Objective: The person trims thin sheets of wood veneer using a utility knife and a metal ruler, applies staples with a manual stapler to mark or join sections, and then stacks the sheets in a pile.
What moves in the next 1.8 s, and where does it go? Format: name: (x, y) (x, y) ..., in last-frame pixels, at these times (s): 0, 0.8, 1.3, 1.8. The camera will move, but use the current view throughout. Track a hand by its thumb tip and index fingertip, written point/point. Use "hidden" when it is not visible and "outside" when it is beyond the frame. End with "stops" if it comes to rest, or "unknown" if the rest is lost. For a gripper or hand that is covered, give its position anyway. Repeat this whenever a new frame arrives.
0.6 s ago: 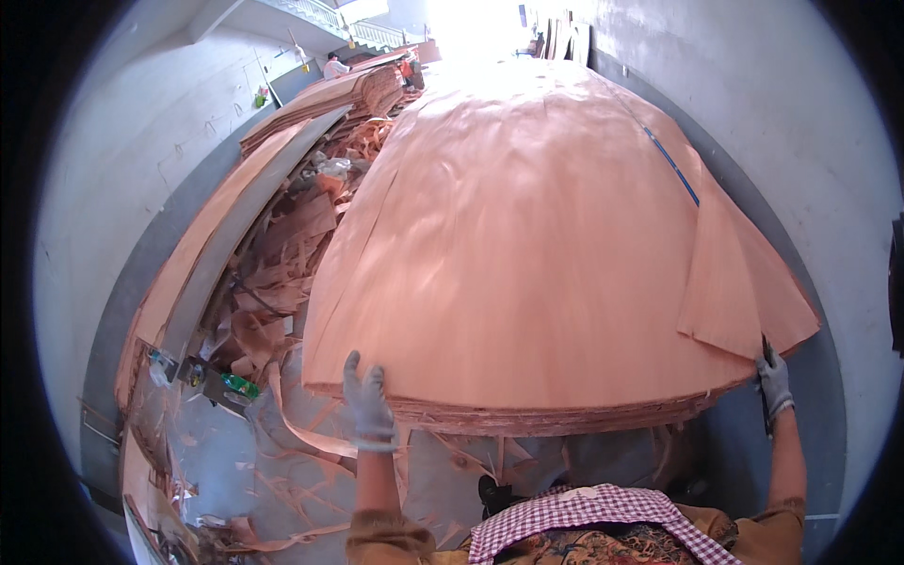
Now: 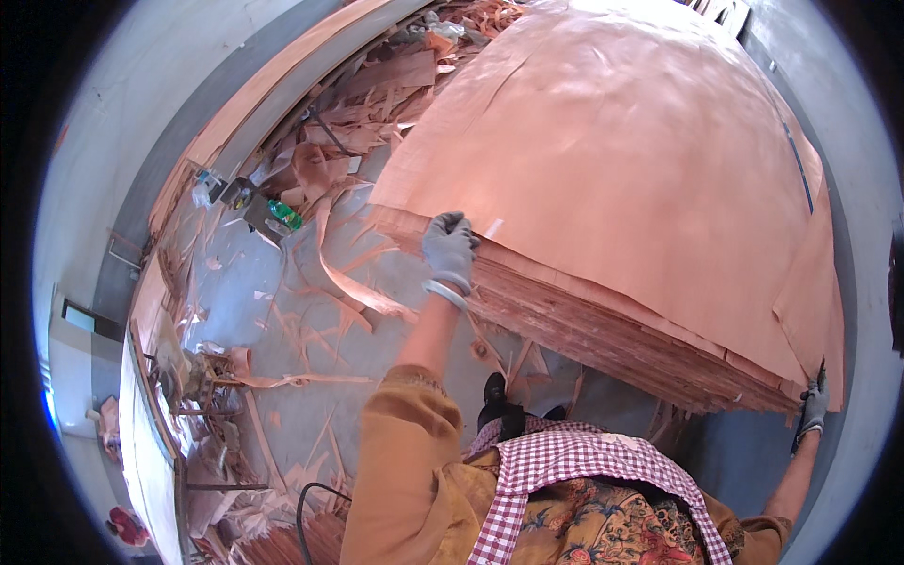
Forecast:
large thin pink wood veneer sheet: (614, 177) (684, 218) (683, 211) (679, 193)
long blue rod with black handle: (805, 186) (798, 188) (797, 189) (822, 281)
left hand: (469, 220)/(464, 215) (432, 236)/(428, 233) (422, 242)/(419, 239) (423, 240)/(422, 242)
right hand: (815, 381)/(823, 368) (794, 364)/(800, 356) (788, 369)/(794, 362) (797, 437)/(794, 443)

